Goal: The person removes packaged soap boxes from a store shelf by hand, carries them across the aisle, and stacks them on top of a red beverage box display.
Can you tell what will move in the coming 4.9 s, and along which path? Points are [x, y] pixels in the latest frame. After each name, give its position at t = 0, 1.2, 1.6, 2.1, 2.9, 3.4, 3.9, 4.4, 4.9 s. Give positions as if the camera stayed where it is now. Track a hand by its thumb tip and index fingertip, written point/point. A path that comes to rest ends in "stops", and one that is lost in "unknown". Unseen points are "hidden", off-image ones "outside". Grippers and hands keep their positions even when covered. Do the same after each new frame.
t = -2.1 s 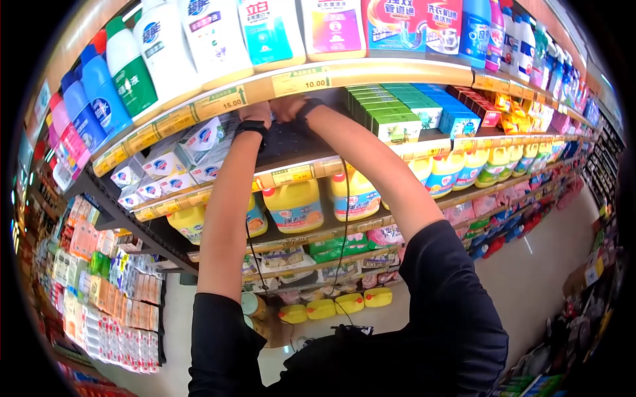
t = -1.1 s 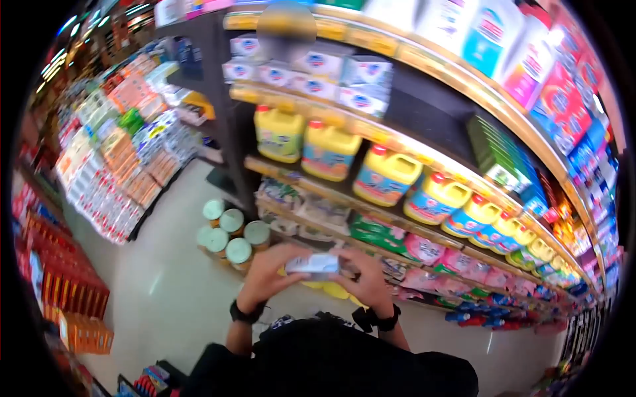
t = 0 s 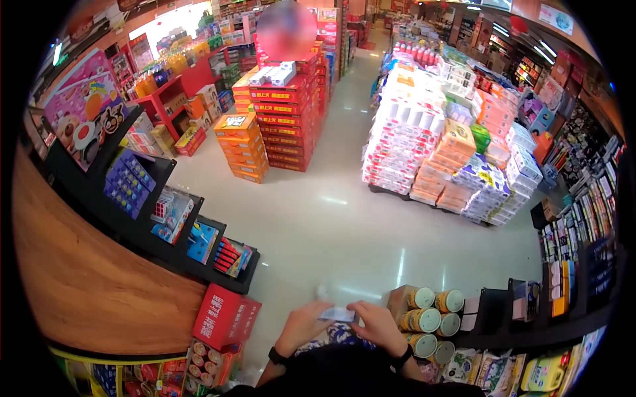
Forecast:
white and blue soap box: [337, 315] [290, 113] [288, 95] [290, 76] [280, 63] stops
left hand: [332, 320]/[330, 306] [284, 122]/[287, 113] [284, 101]/[283, 95] [287, 81]/[283, 80] [276, 67]/[275, 66] stops
right hand: [350, 323]/[349, 310] [298, 119]/[297, 112] [297, 101]/[296, 96] [296, 80]/[296, 76] [285, 67]/[288, 62] [286, 66]/[289, 63] stops

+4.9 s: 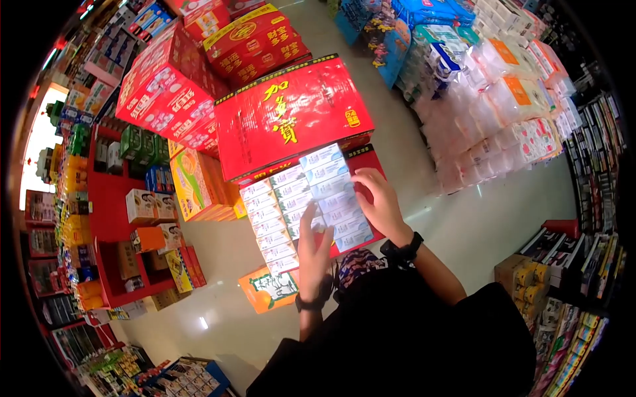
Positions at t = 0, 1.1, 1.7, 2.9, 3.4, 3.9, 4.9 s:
left hand: [331, 228]/[315, 205] [533, 324]/[534, 321] [544, 339]/[544, 341] [559, 358]/[558, 358] [569, 361]/[571, 362] unknown
right hand: [361, 192]/[356, 179] [533, 336]/[536, 334] [536, 353]/[537, 353] [549, 370]/[550, 369] [550, 377]/[551, 377] unknown

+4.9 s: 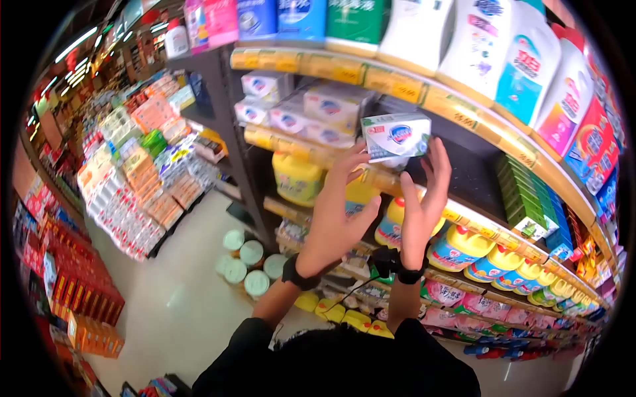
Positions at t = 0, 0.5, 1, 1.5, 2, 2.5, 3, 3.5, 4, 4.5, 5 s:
white and green soap box: [396, 137] [216, 256] [132, 311] [90, 292] [70, 283] [56, 267] [51, 268] [48, 257] [53, 259] stops
left hand: [377, 200]/[364, 156] [210, 279]/[199, 259] [136, 327]/[126, 318] [92, 306]/[86, 302] [72, 296]/[68, 292] [58, 277]/[53, 274] [50, 273]/[48, 273] [47, 261]/[46, 262] [52, 259]/[51, 260] stops
right hand: [405, 173]/[435, 141] [231, 268]/[229, 240] [141, 307]/[131, 294] [95, 287]/[91, 279] [74, 279]/[71, 272] [60, 264]/[57, 259] [55, 265]/[53, 262] [51, 254]/[50, 252] stops

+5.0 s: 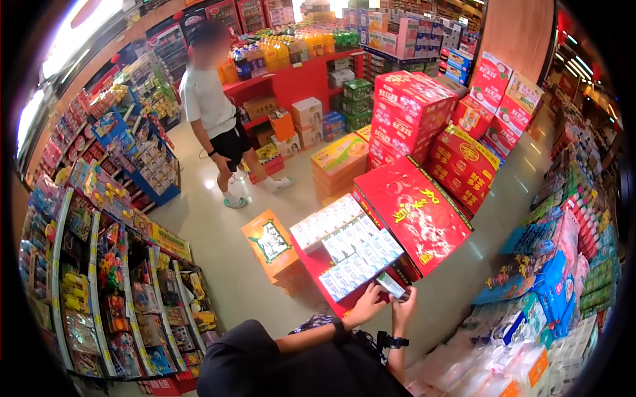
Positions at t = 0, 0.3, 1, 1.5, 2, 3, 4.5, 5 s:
white and green soap box: [391, 286] [396, 279] [402, 274] [403, 271] [403, 272] [404, 273] hidden hidden
left hand: [385, 302]/[385, 291] [393, 298]/[390, 280] [400, 293]/[402, 277] [390, 289]/[388, 268] [396, 285]/[396, 272] [328, 340]/[339, 332] outside outside
right hand: [389, 294]/[405, 288] [396, 287]/[409, 282] [404, 284]/[414, 282] [405, 283]/[414, 282] [406, 283]/[413, 282] [328, 338]/[333, 334] outside unknown

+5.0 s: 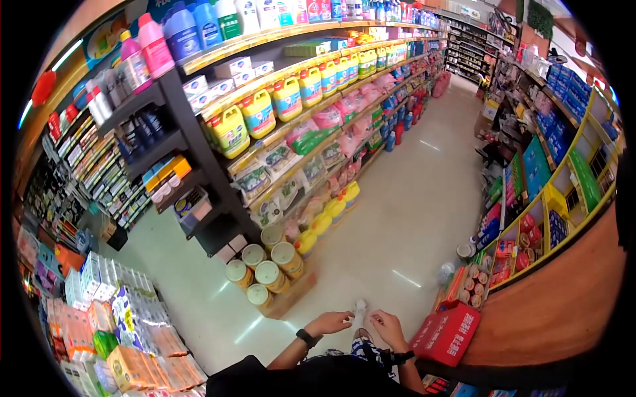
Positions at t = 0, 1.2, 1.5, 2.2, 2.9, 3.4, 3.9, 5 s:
white and green soap box: [263, 69] [263, 69] [263, 69] [265, 67] [272, 61] [289, 112] [318, 235] hidden
left hand: [351, 325]/[352, 317] [284, 88]/[280, 80] [272, 75]/[265, 64] [273, 68]/[267, 59] [284, 63]/[280, 55] [297, 110]/[283, 107] [327, 226]/[317, 239] unknown
right hand: [371, 319]/[371, 315] [337, 117]/[333, 113] [304, 79]/[301, 72] [276, 64]/[270, 59] [279, 61]/[275, 55] [297, 109]/[286, 104] [280, 88]/[261, 63] unknown

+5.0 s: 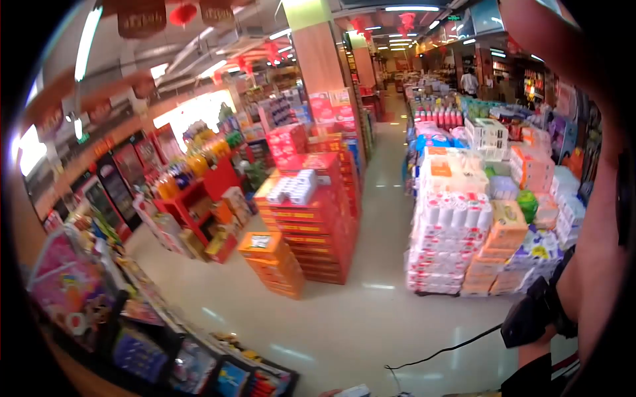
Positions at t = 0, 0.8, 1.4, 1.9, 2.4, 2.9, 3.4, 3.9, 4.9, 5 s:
white and green soap box: hidden [313, 263] [316, 220] [322, 200] [322, 191] [321, 183] [320, 183] [320, 183] hidden hidden

